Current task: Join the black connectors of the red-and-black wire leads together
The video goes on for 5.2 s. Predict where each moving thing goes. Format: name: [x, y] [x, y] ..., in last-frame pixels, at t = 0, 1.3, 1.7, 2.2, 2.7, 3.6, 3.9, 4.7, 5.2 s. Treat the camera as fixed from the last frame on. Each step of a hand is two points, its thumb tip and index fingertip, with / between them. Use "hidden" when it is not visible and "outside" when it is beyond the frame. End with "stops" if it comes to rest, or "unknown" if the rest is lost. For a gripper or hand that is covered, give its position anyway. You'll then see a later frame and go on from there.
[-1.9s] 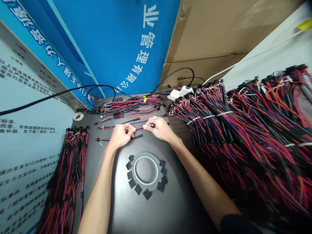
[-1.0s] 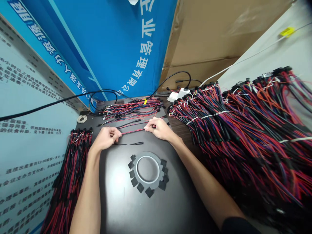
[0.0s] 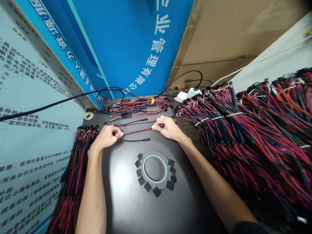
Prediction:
red-and-black wire lead with black connectors: [143, 131] [145, 127] [145, 124] [145, 124] [142, 125] [140, 126] stops
left hand: [123, 134]/[121, 139] [120, 131]/[122, 134] [120, 130]/[122, 133] [120, 130]/[122, 131] [121, 130]/[123, 133] stops
right hand: [151, 127]/[153, 130] [164, 123]/[163, 118] [166, 121]/[164, 120] [168, 117]/[164, 117] [130, 127]/[127, 127] [128, 127]/[127, 130] [129, 127]/[127, 129] [133, 129]/[129, 130] [129, 127]/[127, 127]

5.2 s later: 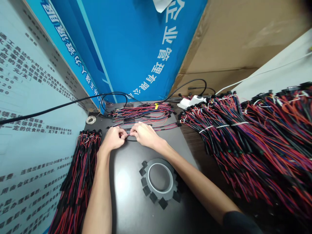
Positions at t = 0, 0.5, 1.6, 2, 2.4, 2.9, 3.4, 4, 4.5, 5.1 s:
small black tape piece: [144, 164] [145, 164] [151, 162] [130, 135] hidden hidden hidden hidden hidden hidden
right hand: [133, 133]/[131, 133] [148, 166]/[146, 165] [156, 163]/[152, 164] [133, 138]/[132, 136] [158, 130]/[151, 115] [154, 131]/[152, 119] [145, 133]/[141, 121] [137, 135]/[131, 124] [131, 136]/[127, 126] [130, 135]/[128, 128]

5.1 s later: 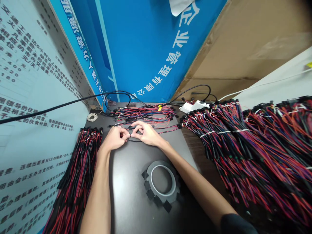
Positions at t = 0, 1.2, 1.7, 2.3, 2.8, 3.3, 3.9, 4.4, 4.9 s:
right hand: [132, 135]/[130, 127] [133, 136]/[131, 135] [134, 136]/[132, 135] [134, 136]/[130, 127] [134, 136]/[132, 128] [137, 137]/[131, 127] [135, 138]/[131, 129] stops

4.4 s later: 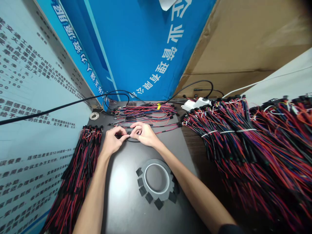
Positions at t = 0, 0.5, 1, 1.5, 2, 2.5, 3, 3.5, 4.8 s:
left hand: [129, 135]/[126, 135] [127, 133]/[130, 135] [126, 136]/[130, 138] [127, 135]/[130, 139] [127, 136]/[129, 141] [128, 138]/[131, 133] [130, 133]/[131, 136] [129, 135]/[130, 137] [127, 137]/[122, 127]

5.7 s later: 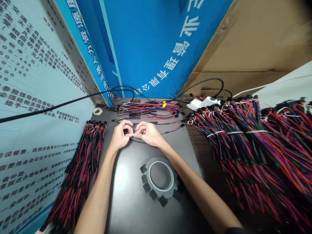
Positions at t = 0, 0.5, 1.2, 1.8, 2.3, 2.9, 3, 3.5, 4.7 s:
left hand: [132, 135]/[132, 126] [134, 132]/[131, 131] [131, 130]/[135, 134] [134, 131]/[134, 133] [130, 131]/[134, 134] [133, 132]/[132, 134] [133, 130]/[133, 133] [129, 127]/[132, 130] [133, 130]/[132, 127]
right hand: [134, 136]/[136, 130] [135, 132]/[138, 127] [135, 133]/[138, 126] [135, 131]/[138, 125] [135, 133]/[137, 128] [138, 132]/[138, 127] [138, 132]/[139, 130] [150, 134]/[149, 130] [166, 130]/[165, 129]

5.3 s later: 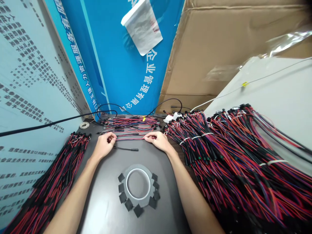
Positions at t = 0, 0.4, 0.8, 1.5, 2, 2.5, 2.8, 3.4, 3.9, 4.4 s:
left hand: [115, 139]/[116, 141] [124, 138]/[123, 142] [120, 140]/[121, 142] [124, 140]/[125, 141] [113, 139]/[115, 137] [115, 140]/[115, 138] [116, 138]/[116, 138] [117, 142]/[118, 139] [119, 141]/[119, 141] [116, 140]/[118, 141]
right hand: [145, 139]/[144, 140] [146, 139]/[145, 140] [139, 140]/[141, 142] [140, 140]/[142, 138] [159, 135]/[154, 135] [149, 141]/[149, 140] [149, 142]/[148, 141] [150, 140]/[150, 139] [149, 140]/[150, 139] [148, 139]/[148, 138]

